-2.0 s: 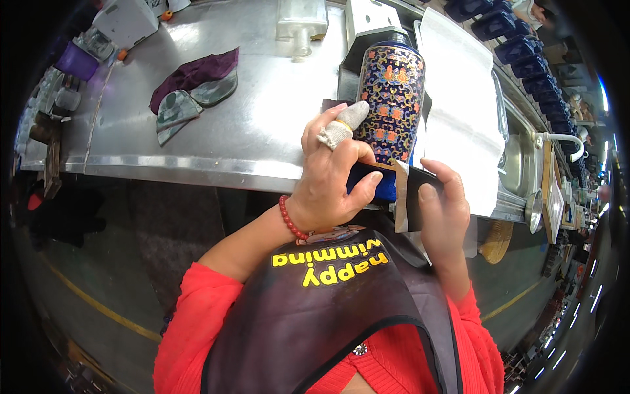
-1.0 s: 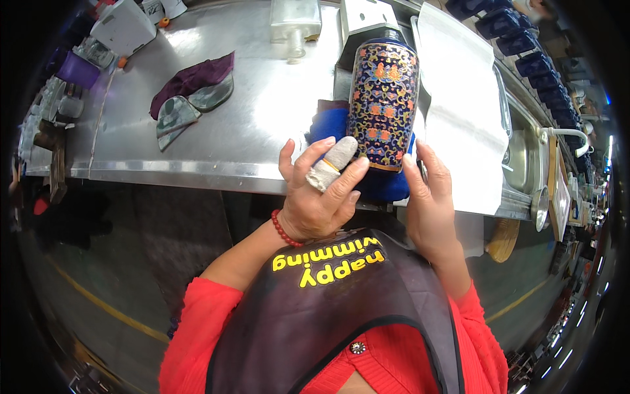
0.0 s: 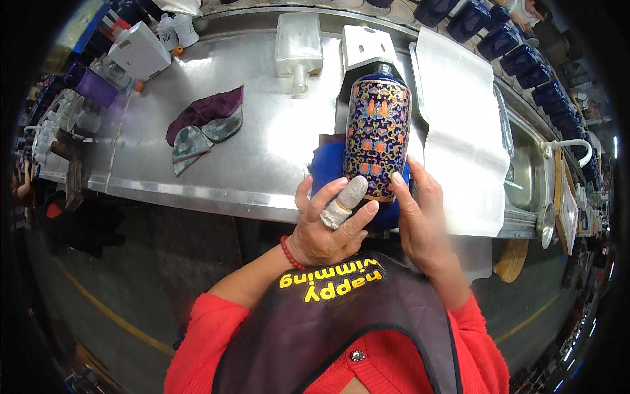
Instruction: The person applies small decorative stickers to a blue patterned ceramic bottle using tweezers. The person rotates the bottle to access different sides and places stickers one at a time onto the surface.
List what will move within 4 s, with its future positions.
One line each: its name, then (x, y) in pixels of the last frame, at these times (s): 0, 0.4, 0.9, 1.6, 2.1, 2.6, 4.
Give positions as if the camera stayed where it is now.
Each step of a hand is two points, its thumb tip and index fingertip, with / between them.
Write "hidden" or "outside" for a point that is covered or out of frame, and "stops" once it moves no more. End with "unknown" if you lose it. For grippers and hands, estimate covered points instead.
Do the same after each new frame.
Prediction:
left hand: (358, 227)/(371, 201) (370, 210)/(353, 143) (383, 172)/(365, 98) (386, 163)/(368, 95) (362, 97)/(371, 79) (363, 96)/(371, 84) (369, 86)/(363, 78)
right hand: (406, 205)/(391, 176) (400, 176)/(414, 132) (391, 153)/(398, 102) (388, 137)/(387, 92) (392, 141)/(401, 94) (391, 144)/(399, 96) unknown

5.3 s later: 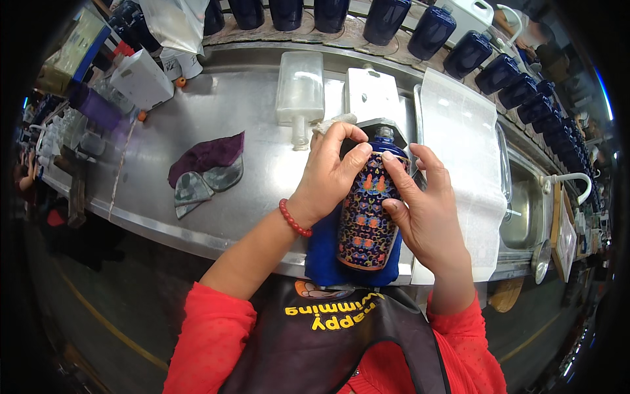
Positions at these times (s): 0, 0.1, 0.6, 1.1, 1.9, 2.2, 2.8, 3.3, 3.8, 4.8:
left hand: (366, 148)/(361, 142) (367, 149)/(362, 142) (363, 156)/(359, 138) (372, 221)/(366, 166) (380, 234)/(367, 164) (374, 251)/(358, 172) (376, 264)/(363, 185) (377, 265)/(364, 185) (381, 261)/(368, 182) (379, 256)/(360, 174)
right hand: (387, 202)/(388, 158) (386, 201)/(387, 157) (390, 202)/(393, 155) (417, 194)/(400, 164) (415, 201)/(391, 170) (415, 186)/(415, 166) (420, 202)/(402, 172) (407, 212)/(382, 186) (408, 210)/(383, 183) (412, 209)/(388, 180)

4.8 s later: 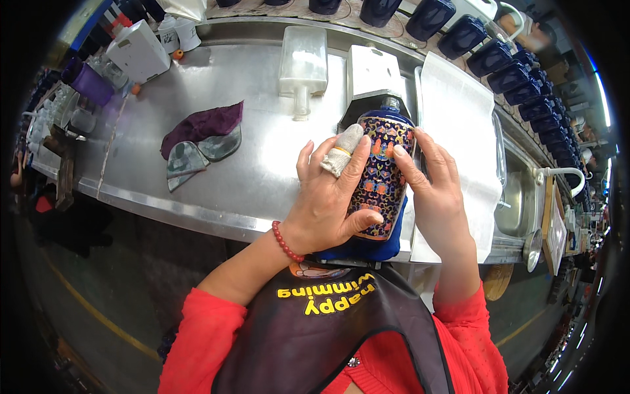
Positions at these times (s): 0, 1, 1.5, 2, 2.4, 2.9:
black scraper card with tan edge: hidden hidden hidden (410, 163) (402, 170) (389, 180)
left hand: (385, 226)/(365, 142) (379, 250)/(377, 187) (375, 232)/(365, 187) (349, 224)/(341, 212) (345, 238)/(336, 200) (354, 237)/(343, 189)
right hand: (415, 182)/(393, 150) (411, 199)/(388, 172) (415, 194)/(400, 166) (410, 182)/(412, 173) (375, 175)/(366, 169) (392, 199)/(387, 188)

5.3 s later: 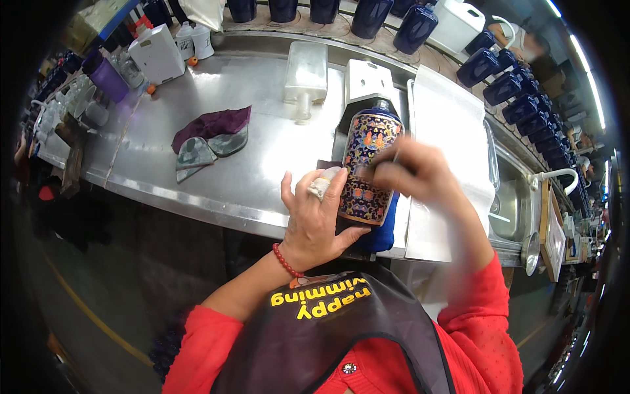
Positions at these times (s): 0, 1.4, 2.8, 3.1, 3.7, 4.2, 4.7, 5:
black scraper card with tan edge: (378, 165) (419, 117) (381, 153) (414, 128) (404, 142) (397, 96) (404, 125) (401, 115)
left hand: (365, 230)/(344, 172) (359, 228)/(340, 171) (355, 227)/(340, 173) (355, 227)/(335, 169) (362, 226)/(352, 173) (369, 227)/(358, 178) (353, 225)/(343, 166) (365, 228)/(345, 164)
right hand: (380, 183)/(380, 171) (387, 157)/(389, 146) (376, 160)/(375, 147) (391, 155)/(391, 147) (400, 153)/(399, 145) (384, 92)/(389, 91) (399, 111)/(400, 106) (393, 111)/(393, 112)

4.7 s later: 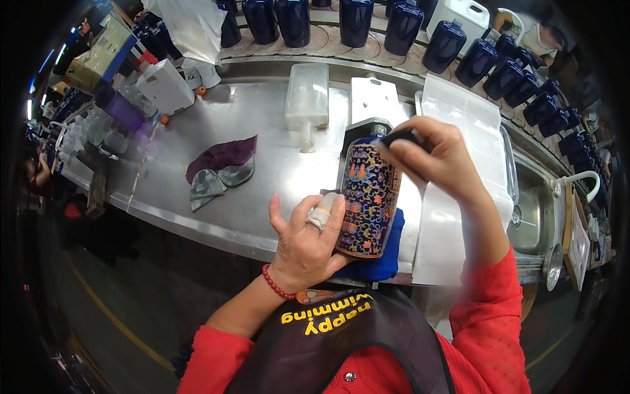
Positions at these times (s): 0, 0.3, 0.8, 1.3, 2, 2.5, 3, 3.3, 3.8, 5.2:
black scraper card with tan edge: (404, 150) (399, 140) (405, 120) (425, 154) hidden hidden hidden hidden (427, 152) (420, 138)
left hand: (357, 252)/(342, 197) (367, 256)/(342, 195) (368, 255)/(346, 195) (361, 262)/(341, 188) (373, 200)/(365, 144) unknown
right hand: (397, 135)/(399, 128) (389, 136)/(392, 136) (384, 124)/(388, 123) (423, 153)/(418, 133) (413, 173)/(388, 147) (407, 171)/(387, 148) (415, 165)/(396, 139) (421, 167)/(405, 139) (421, 140)/(420, 131) (404, 130)/(400, 127)

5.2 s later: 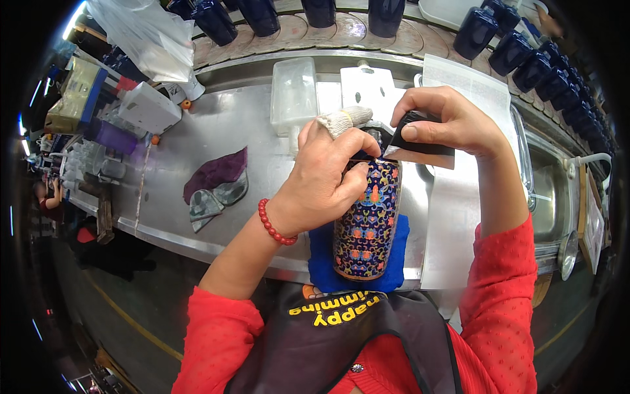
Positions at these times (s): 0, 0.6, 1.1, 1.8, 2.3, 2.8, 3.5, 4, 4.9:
black scraper card with tan edge: (420, 141) (437, 161) (415, 166) hidden hidden (422, 169) (428, 196) (429, 198) (431, 201)
left hand: (359, 168)/(370, 154) (359, 173)/(368, 156) (366, 189)/(370, 160) (360, 194)/(360, 160) (362, 196)/(362, 161) (386, 228)/(380, 152) (378, 158)/(368, 146) (375, 160)/(365, 145) (367, 207)/(377, 163)
right hand: (401, 135)/(397, 128) (431, 146)/(427, 133) (416, 183)/(396, 162) (407, 185)/(379, 160) (407, 184)/(380, 160) (425, 176)/(419, 140) (433, 181)/(430, 164) unknown

